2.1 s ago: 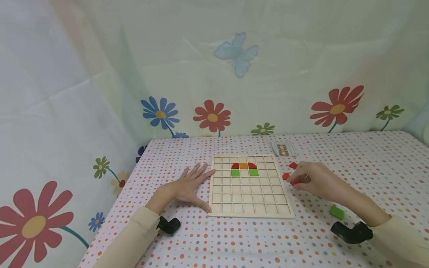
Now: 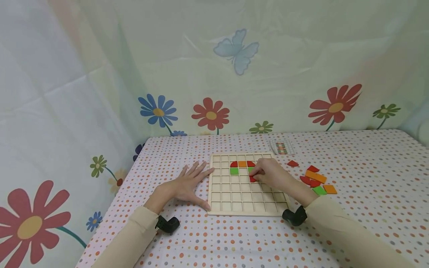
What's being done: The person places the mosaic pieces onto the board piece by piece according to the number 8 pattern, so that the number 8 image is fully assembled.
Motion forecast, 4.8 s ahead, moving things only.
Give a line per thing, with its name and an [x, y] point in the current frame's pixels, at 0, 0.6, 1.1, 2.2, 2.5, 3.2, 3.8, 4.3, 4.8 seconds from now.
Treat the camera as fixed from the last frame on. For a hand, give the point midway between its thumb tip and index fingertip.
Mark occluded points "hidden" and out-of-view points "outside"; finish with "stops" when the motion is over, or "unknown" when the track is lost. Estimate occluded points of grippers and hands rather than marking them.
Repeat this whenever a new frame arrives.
orange square tile: [321, 179] [320, 177] [319, 176] [320, 177] [296, 170] [243, 179] stops
right hand: [261, 178] [298, 177] [326, 177] [329, 177] [304, 170] [250, 176] stops

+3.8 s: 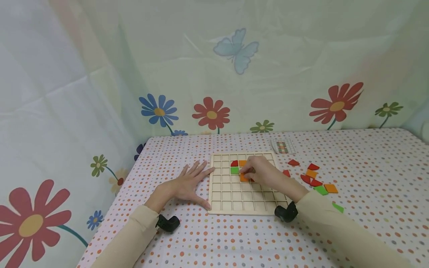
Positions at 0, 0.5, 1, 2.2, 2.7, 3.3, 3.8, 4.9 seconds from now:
red quarter-circle tile: [286, 173] [286, 173] [286, 173] [286, 173] [285, 175] [285, 174] [278, 173] [236, 176]
right hand: [251, 176] [251, 176] [251, 177] [299, 177] [292, 172] [293, 177] [285, 173] [243, 174]

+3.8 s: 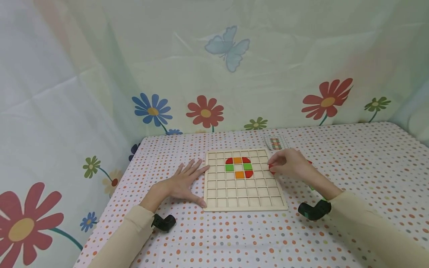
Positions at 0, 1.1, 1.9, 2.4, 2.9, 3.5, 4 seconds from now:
red quarter-circle tile: [271, 169] [231, 173] stops
right hand: [278, 169] [238, 171] [237, 173] [236, 174] [237, 177] stops

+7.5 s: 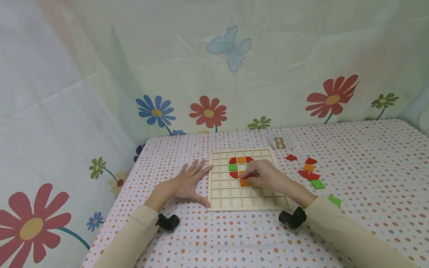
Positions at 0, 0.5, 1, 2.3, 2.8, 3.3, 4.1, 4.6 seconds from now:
red quarter-circle tile: [304, 174] [304, 174] [304, 174] [302, 172] [301, 172] [303, 171] [253, 174] [234, 182]
right hand: [252, 180] [252, 181] [254, 183] [310, 174] [310, 176] [311, 175] [264, 175] [242, 180]

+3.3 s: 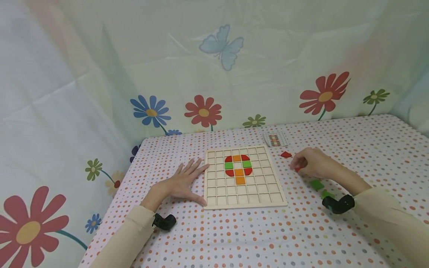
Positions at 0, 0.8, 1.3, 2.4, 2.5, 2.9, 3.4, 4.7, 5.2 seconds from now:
red quarter-circle tile: [298, 168] [249, 172] [230, 180] stops
right hand: [305, 172] [259, 173] [238, 178] [238, 181] [238, 181] [243, 182] [304, 179] [329, 175] [319, 172]

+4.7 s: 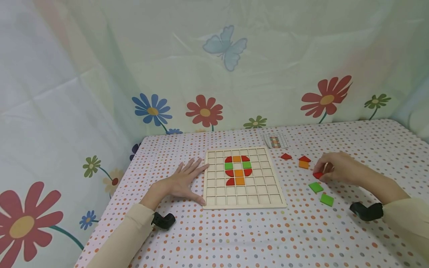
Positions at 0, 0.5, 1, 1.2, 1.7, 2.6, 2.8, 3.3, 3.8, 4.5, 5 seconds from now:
red quarter-circle tile: [318, 175] [314, 171] [285, 174] [275, 178] [263, 185] [253, 176] [249, 179] stops
right hand: [329, 177] [319, 174] [292, 177] [279, 178] [270, 187] [258, 178] [255, 177] [255, 178] [257, 179] [258, 181] [297, 183]

